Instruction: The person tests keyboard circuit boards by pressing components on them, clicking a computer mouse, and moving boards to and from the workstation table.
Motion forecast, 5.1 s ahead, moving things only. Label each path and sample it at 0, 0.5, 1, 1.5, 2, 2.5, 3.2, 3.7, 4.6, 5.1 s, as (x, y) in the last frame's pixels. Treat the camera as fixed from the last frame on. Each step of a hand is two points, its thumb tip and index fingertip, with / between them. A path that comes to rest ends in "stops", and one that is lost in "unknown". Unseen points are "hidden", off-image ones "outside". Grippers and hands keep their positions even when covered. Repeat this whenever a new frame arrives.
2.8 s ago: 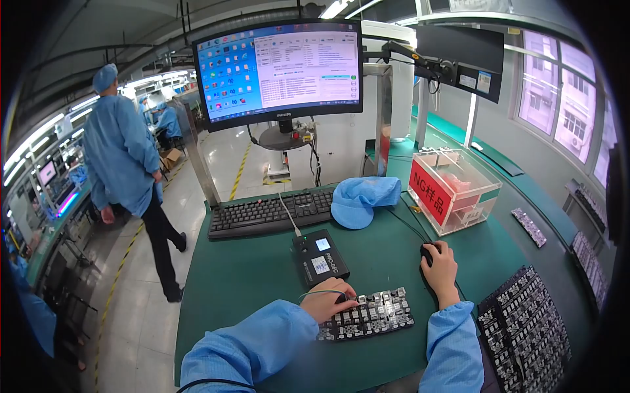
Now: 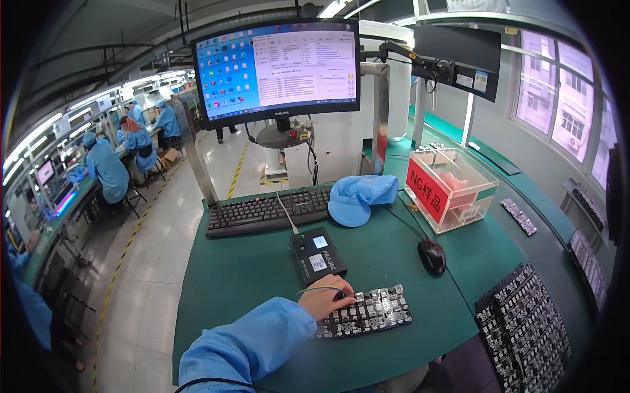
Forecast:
small white earbud case: hidden hidden hidden (462, 225) (454, 238) (453, 231) (459, 232) (456, 231) (483, 222) (518, 364)

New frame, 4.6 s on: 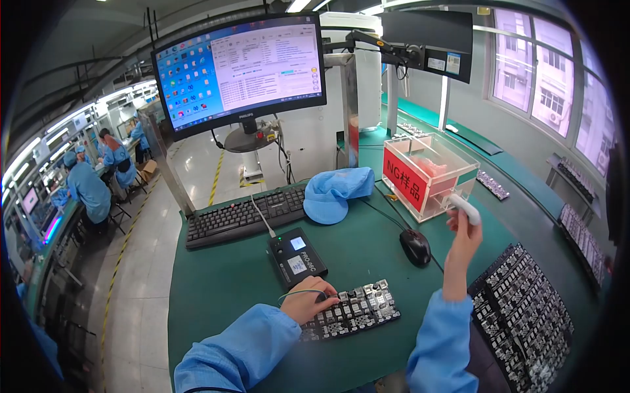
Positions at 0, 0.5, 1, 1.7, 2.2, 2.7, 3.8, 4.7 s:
small white earbud case: (465, 208) outside hidden hidden hidden hidden hidden hidden

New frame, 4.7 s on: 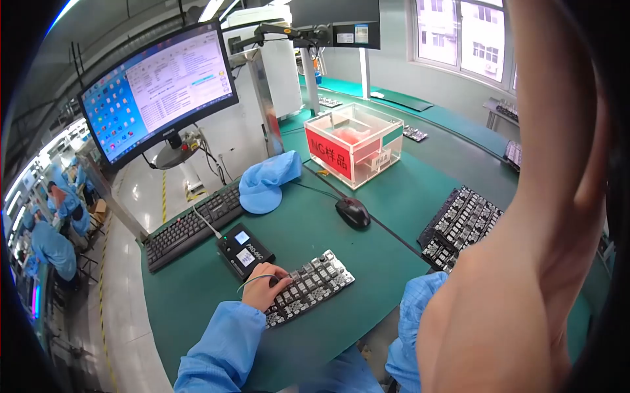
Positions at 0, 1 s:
right hand: (518, 261)/(478, 204) (503, 274)/(451, 231)

